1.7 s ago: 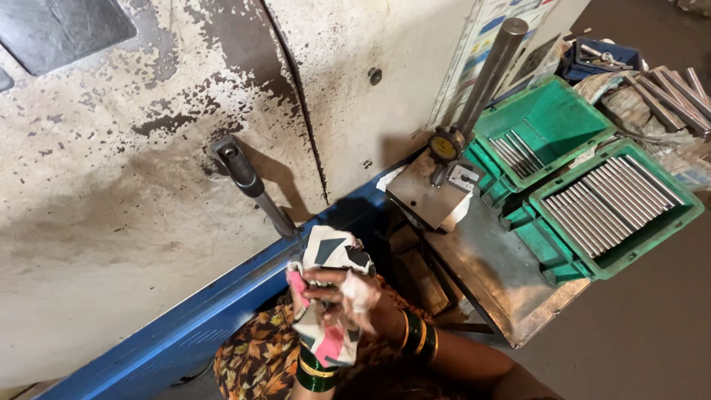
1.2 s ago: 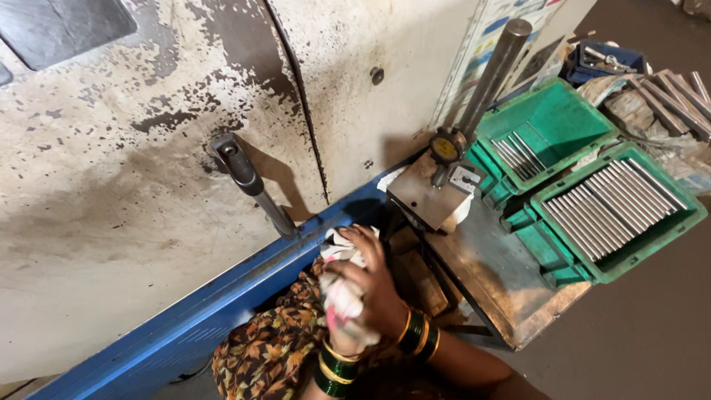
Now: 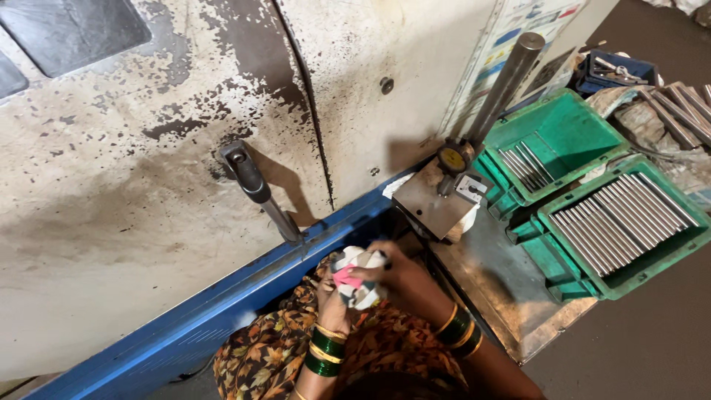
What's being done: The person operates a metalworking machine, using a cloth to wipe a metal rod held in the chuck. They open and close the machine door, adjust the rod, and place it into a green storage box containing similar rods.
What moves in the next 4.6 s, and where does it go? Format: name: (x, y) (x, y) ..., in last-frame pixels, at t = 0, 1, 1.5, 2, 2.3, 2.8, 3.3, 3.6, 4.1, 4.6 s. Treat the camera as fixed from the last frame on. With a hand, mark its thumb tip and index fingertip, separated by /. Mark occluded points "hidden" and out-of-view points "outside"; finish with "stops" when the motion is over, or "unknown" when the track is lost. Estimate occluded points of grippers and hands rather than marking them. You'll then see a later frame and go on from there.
white cloth with pink and dark patches: (358, 277) (415, 162) (420, 177) stops
steel rod with stepped tip: hidden hidden hidden hidden hidden hidden (587, 195) (453, 203) outside (117, 74)
left hand: (355, 274)/(348, 258) (371, 285)/(379, 283) (381, 287)/(388, 286) (431, 377)/(437, 370) outside outside outside (269, 339)/(266, 307) outside (19, 70)/(21, 86)
right hand: (370, 293)/(351, 271) (411, 172)/(421, 160) (523, 213)/(530, 201) (608, 216)/(616, 217) (597, 217)/(613, 220) (608, 226)/(618, 225) (598, 205)/(590, 209) (423, 239)/(422, 214) outside (84, 35)/(126, 56)

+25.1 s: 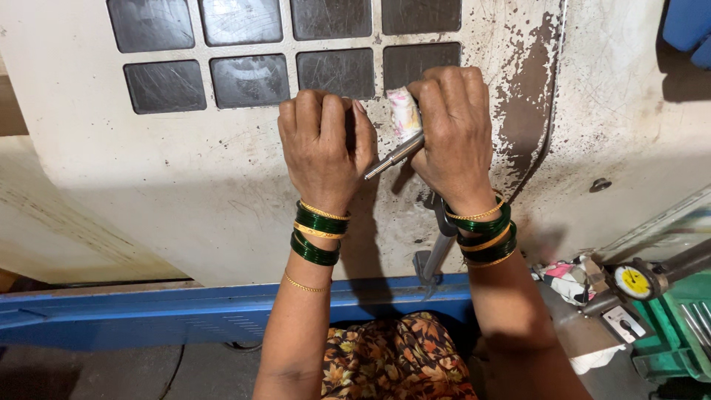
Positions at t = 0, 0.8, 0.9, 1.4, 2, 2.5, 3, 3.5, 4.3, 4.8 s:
left hand: (356, 105)/(345, 113) (355, 106)/(343, 112) (355, 107)/(342, 114) (354, 110)/(340, 115) (352, 118)/(340, 116) (350, 118)/(339, 116) (353, 119)/(341, 118) (353, 116)/(341, 117) stops
right hand: (403, 109)/(415, 91) (419, 113)/(419, 92) (421, 115)/(420, 92) (422, 115)/(418, 95) (426, 122)/(419, 98) (424, 122)/(420, 100) (414, 114)/(419, 96) (406, 109)/(418, 97) (400, 100)/(416, 91) (401, 101)/(413, 92)

